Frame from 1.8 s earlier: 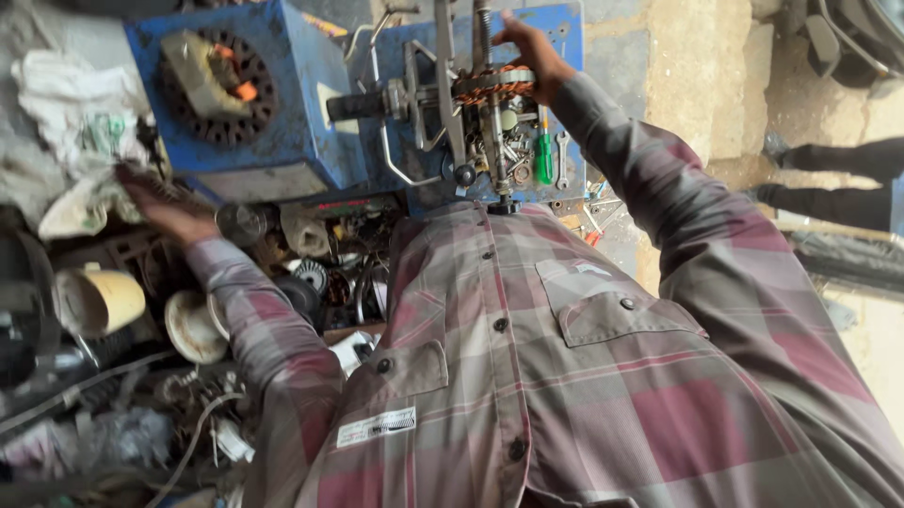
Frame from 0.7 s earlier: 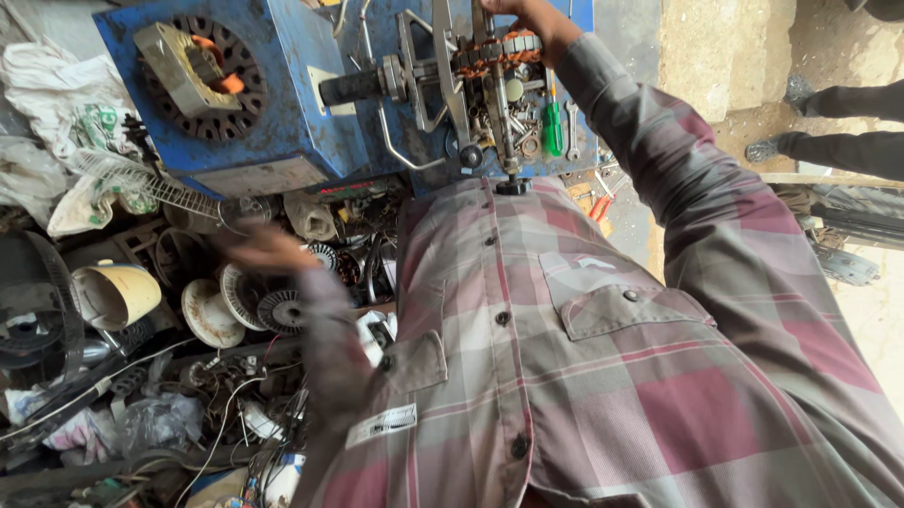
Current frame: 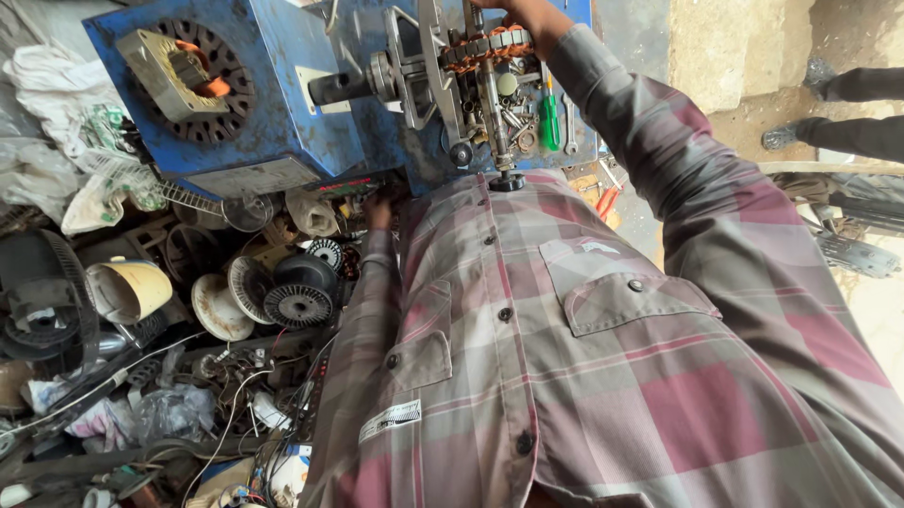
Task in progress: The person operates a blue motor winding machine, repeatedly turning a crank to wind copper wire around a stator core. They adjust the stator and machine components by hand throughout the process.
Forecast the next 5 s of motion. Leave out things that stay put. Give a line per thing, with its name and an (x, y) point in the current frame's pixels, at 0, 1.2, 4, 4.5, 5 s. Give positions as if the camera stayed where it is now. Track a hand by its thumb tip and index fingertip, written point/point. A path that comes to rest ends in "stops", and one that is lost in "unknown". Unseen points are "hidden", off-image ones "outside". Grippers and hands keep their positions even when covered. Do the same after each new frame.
left hand: (404, 176)/(395, 190) (376, 160)/(376, 159) unknown

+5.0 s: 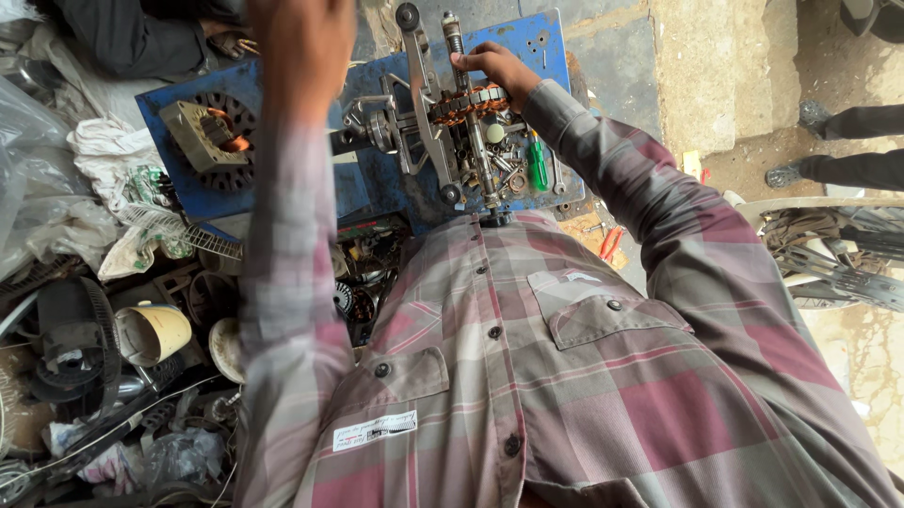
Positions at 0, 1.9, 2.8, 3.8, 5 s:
round stator with copper windings: (470, 104) hidden hidden (474, 105) (487, 113)
left hand: (333, 21)/(330, 44) (183, 233)/(204, 211) (331, 244)/(326, 235) (405, 219)/(401, 215) (409, 238)/(411, 238)

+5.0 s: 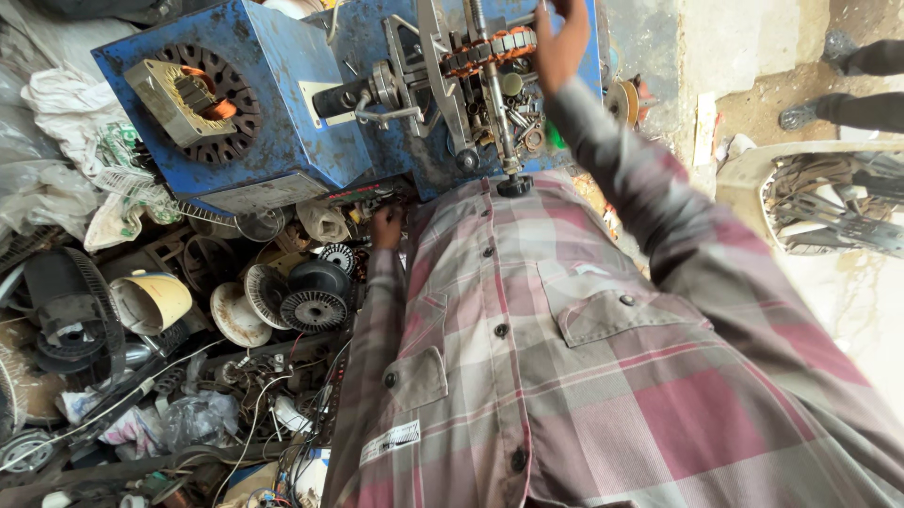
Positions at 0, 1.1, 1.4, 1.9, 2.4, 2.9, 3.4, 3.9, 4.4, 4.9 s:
round stator with copper windings: (490, 51) (519, 47) (521, 48) (540, 39) (557, 38) (554, 43) (556, 40) (553, 25) (545, 25) (542, 25)
left hand: (405, 195)/(406, 195) (526, 170)/(513, 160) (536, 172)/(523, 162) (515, 109)/(509, 91) (548, 58)/(538, 20) (549, 62)/(539, 28) (549, 68)/(533, 22) (506, 45)/(495, 49) (521, 57)/(515, 60) (522, 11)/(509, 0)

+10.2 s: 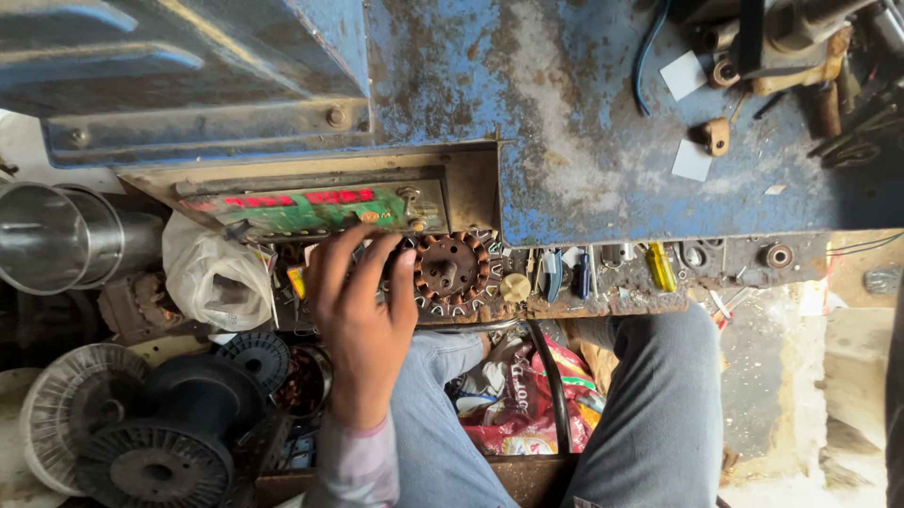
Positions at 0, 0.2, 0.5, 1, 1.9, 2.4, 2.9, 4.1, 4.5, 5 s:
left hand: (406, 252)/(391, 232) (409, 238)/(396, 225) (404, 227)/(392, 219) (433, 220)/(403, 218) outside outside outside unknown

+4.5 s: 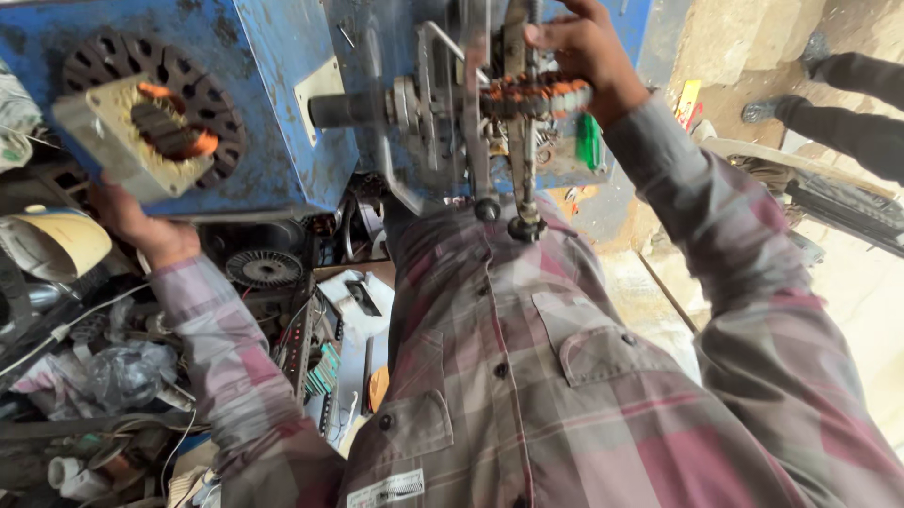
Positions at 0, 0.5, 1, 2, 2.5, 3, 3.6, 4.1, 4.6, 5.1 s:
round stator with copper windings: (534, 96) (520, 47) (528, 49) (537, 87) (546, 117) (533, 92) (531, 66) (535, 62) (532, 48) (533, 40)
left hand: (111, 183)/(98, 148) (100, 132)/(95, 105) (102, 126)/(96, 95) (123, 165)/(105, 133) (116, 215)/(123, 171) (134, 164)/(117, 130) (130, 120)/(118, 106) (136, 120)/(125, 104) (139, 106)/(143, 98) (132, 91)/(133, 87)
right hand: (538, 37)/outside (538, 9)/(532, 6) outside (536, 27)/outside (541, 65)/(542, 9) (536, 35)/outside (533, 10)/outside (534, 8)/outside outside outside

